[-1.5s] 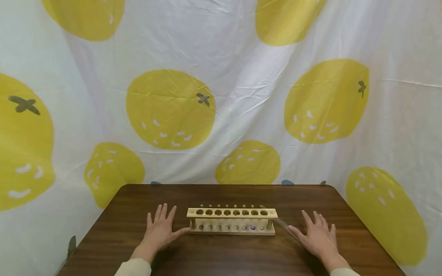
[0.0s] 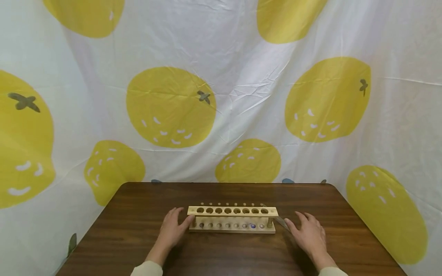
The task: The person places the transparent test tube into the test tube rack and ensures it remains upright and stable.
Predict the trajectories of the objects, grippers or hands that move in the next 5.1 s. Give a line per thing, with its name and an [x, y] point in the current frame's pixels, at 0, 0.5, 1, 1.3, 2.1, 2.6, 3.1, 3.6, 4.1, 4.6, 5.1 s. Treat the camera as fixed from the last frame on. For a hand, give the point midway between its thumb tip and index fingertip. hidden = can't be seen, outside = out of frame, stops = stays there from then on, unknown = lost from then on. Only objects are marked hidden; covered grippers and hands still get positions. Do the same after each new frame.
transparent test tube: [287, 228] [287, 228] [287, 228] [287, 228] [287, 228] [287, 228] [286, 226] [286, 226] [287, 200] [286, 185] [279, 184]

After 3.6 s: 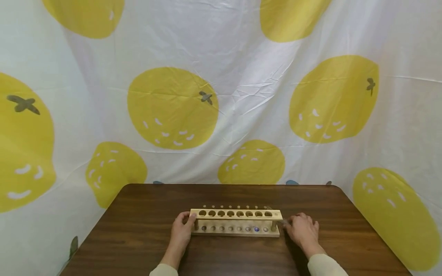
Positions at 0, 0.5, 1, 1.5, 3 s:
transparent test tube: [291, 229] [291, 203] [291, 187] [283, 187] [268, 208]
right hand: [285, 218] [291, 202] [290, 186] [280, 186] [267, 207]

